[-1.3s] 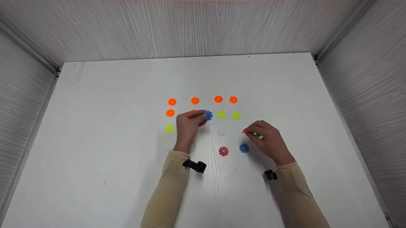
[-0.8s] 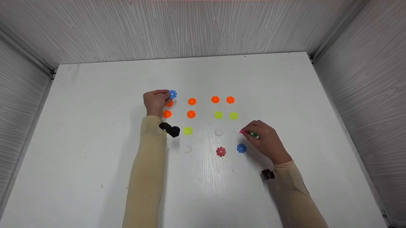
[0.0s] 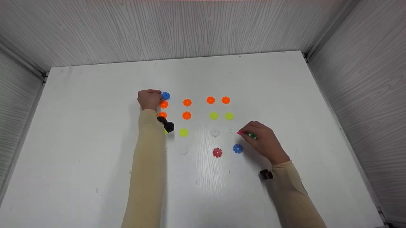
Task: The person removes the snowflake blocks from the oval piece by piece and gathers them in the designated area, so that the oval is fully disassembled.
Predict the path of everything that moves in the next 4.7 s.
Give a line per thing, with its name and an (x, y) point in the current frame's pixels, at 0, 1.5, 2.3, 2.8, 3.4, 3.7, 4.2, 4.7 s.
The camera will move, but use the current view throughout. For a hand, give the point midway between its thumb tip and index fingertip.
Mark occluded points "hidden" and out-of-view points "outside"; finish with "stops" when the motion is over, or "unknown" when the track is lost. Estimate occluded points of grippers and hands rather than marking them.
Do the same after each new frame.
pink snowflake block: (240, 132) (234, 132) (225, 134) (222, 134) stops
green snowflake block: (249, 134) hidden (232, 136) stops
green snowflake block: (254, 137) (242, 137) (237, 139) (239, 135) stops
left hand: (158, 91) (199, 110) (222, 127) (218, 127) stops
right hand: (237, 132) (231, 131) (225, 131) stops

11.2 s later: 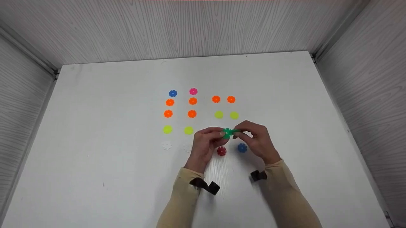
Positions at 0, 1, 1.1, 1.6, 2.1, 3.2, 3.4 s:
green snowflake block: (227, 133) (227, 134) (227, 133) (227, 133) (226, 133) (216, 113) hidden
left hand: (221, 127) (222, 128) (222, 127) (222, 127) (222, 127) (211, 108) unknown
right hand: (231, 130) (230, 132) (230, 133) (230, 133) (228, 134) (239, 126) unknown

